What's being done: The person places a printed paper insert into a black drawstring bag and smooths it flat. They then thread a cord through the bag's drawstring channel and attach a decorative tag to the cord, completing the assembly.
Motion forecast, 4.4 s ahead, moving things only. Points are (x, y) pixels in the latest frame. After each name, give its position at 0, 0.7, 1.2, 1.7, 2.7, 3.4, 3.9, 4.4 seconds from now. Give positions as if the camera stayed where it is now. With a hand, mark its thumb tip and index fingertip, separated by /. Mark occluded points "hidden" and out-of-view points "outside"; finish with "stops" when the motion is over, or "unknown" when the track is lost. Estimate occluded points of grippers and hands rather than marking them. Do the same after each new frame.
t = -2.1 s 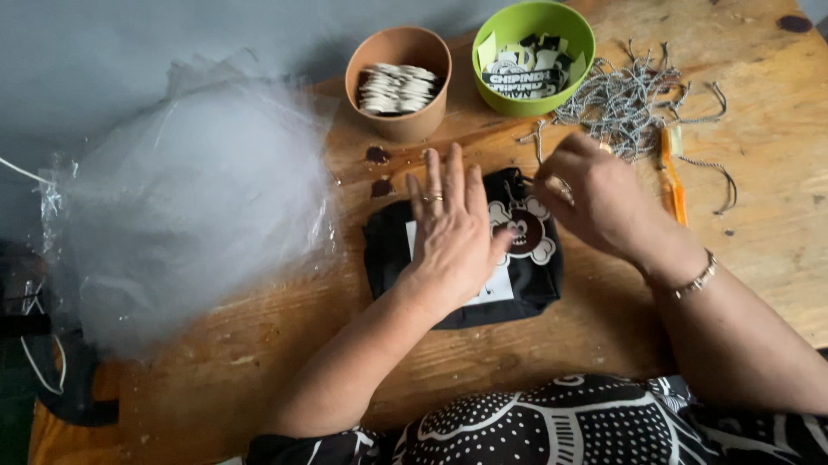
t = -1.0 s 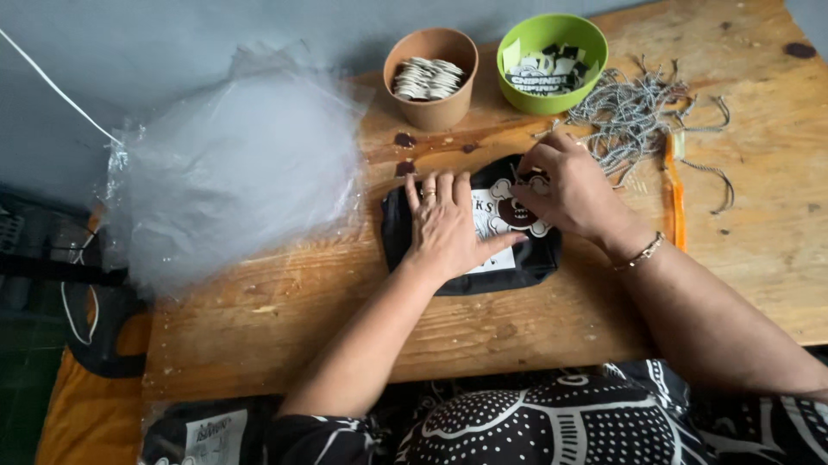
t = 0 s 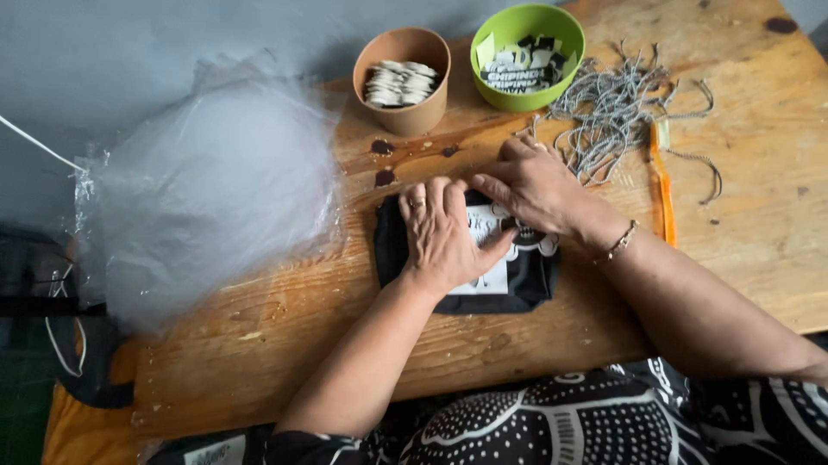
skull and crossbones tag: (527, 229) (531, 232) (533, 238) (536, 243) (524, 238) (509, 215) stops
left hand: (515, 235)/(464, 189) (521, 235)/(464, 199) (521, 240)/(463, 204) (526, 248)/(465, 213) (533, 283)/(473, 186) (510, 258)/(461, 186) (515, 266)/(462, 193) (509, 253)/(467, 186)
right hand: (476, 179)/(496, 193) (488, 189)/(494, 181) (477, 189)/(496, 195) (477, 195)/(501, 203) (478, 202)/(489, 194) (497, 300)/(502, 303) unknown

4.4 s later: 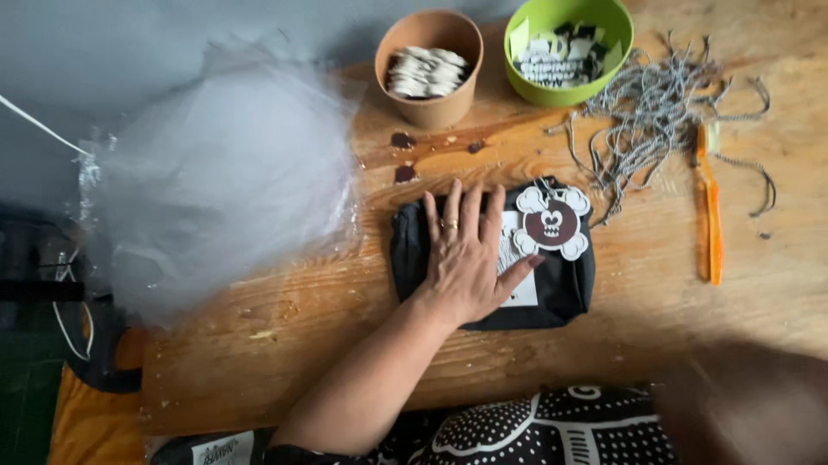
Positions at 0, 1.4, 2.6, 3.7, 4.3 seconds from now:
black pouch with white printed label: (493, 258) (486, 260) (478, 271) (503, 276) (503, 288)
left hand: (543, 266)/(498, 189) (542, 275)/(492, 192) (501, 245)/(485, 199) (527, 237)/(486, 178) (527, 255)/(485, 164)
right hand: (715, 358)/(721, 364) (525, 213)/(532, 202) (505, 229)/(498, 200) (497, 216)/(515, 210) (487, 214)/(512, 215)

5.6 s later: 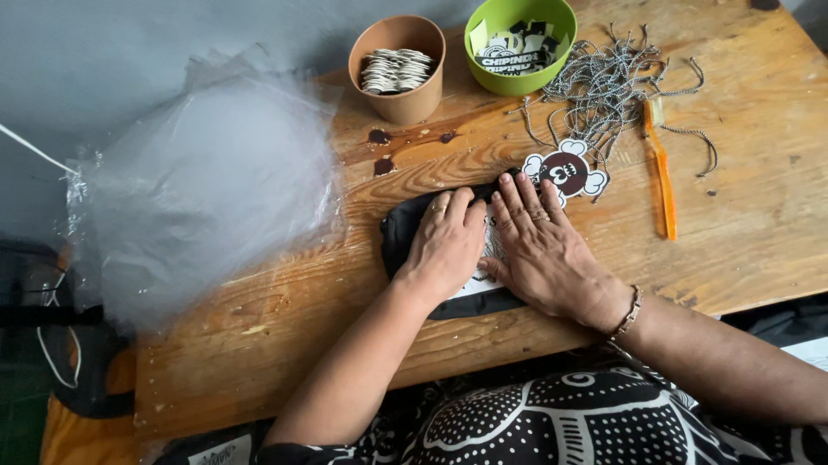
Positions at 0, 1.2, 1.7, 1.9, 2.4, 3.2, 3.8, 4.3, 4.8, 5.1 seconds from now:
skull and crossbones tag: (564, 173) (564, 173) (564, 173) (564, 173) (546, 168) (511, 217) (523, 208) stops
left hand: (481, 226)/(480, 210) (482, 244)/(475, 192) (484, 245)/(476, 192) (484, 243)/(475, 191) (488, 242)/(476, 192) (489, 235)/(465, 185) (472, 237)/(461, 188) (458, 223)/(435, 184) (475, 231)/(441, 188) (475, 217)/(424, 183)
right hand: (471, 264)/(495, 197) (482, 297)/(490, 231) (489, 250)/(493, 196) (492, 251)/(496, 197) (536, 159)/(517, 133) (487, 210)/(472, 172) (481, 238)/(463, 184) (478, 253)/(469, 193) stops

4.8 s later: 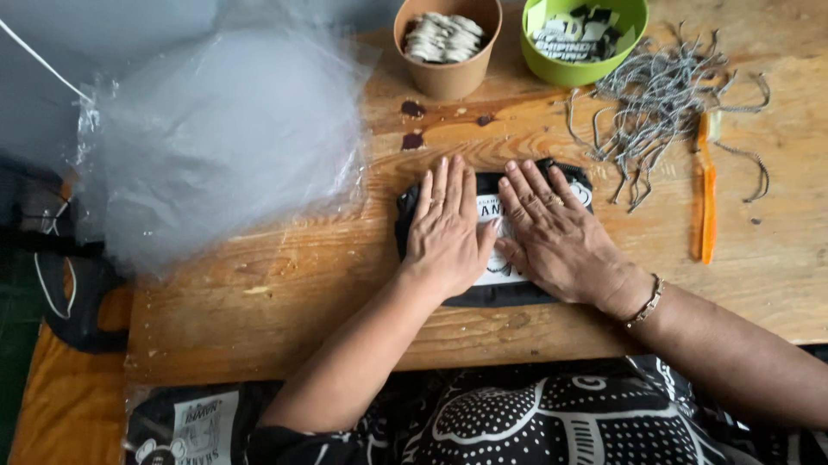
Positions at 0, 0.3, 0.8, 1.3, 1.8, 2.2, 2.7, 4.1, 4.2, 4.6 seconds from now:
left hand: (499, 223)/(468, 173) (500, 208)/(451, 166) (494, 179)/(483, 175) (486, 195)/(482, 159) (484, 237)/(433, 183) (513, 239)/(466, 186) (523, 257)/(486, 193) (498, 257)/(435, 194) (513, 251)/(460, 181) (492, 236)/(474, 155)
right hand: (498, 248)/(500, 182) (496, 248)/(502, 183) (495, 248)/(501, 183) (496, 250)/(501, 186) (494, 251)/(499, 184) (498, 252)/(501, 184) (500, 254)/(501, 186) (494, 251)/(501, 181) (499, 254)/(499, 183) (450, 321)/(449, 251)

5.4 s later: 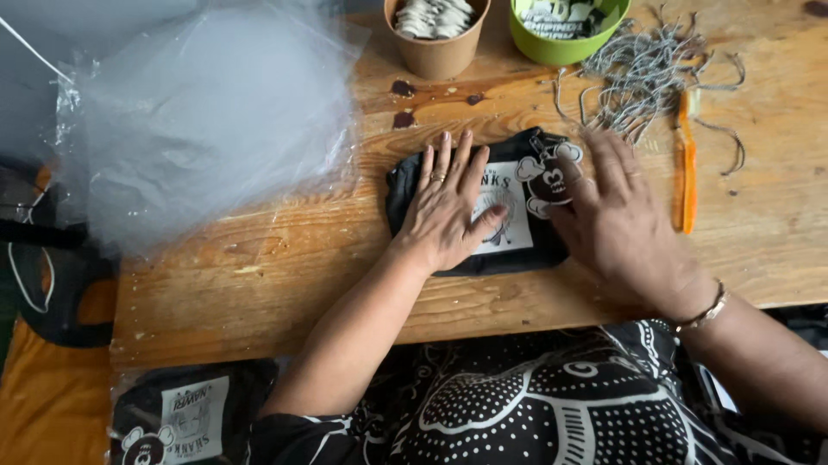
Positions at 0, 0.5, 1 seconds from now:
left hand: (505, 210)/(484, 147) (505, 216)/(484, 146) (508, 229)/(468, 148)
right hand: (545, 221)/(554, 163) (498, 256)/(515, 190) (471, 244)/(462, 180)

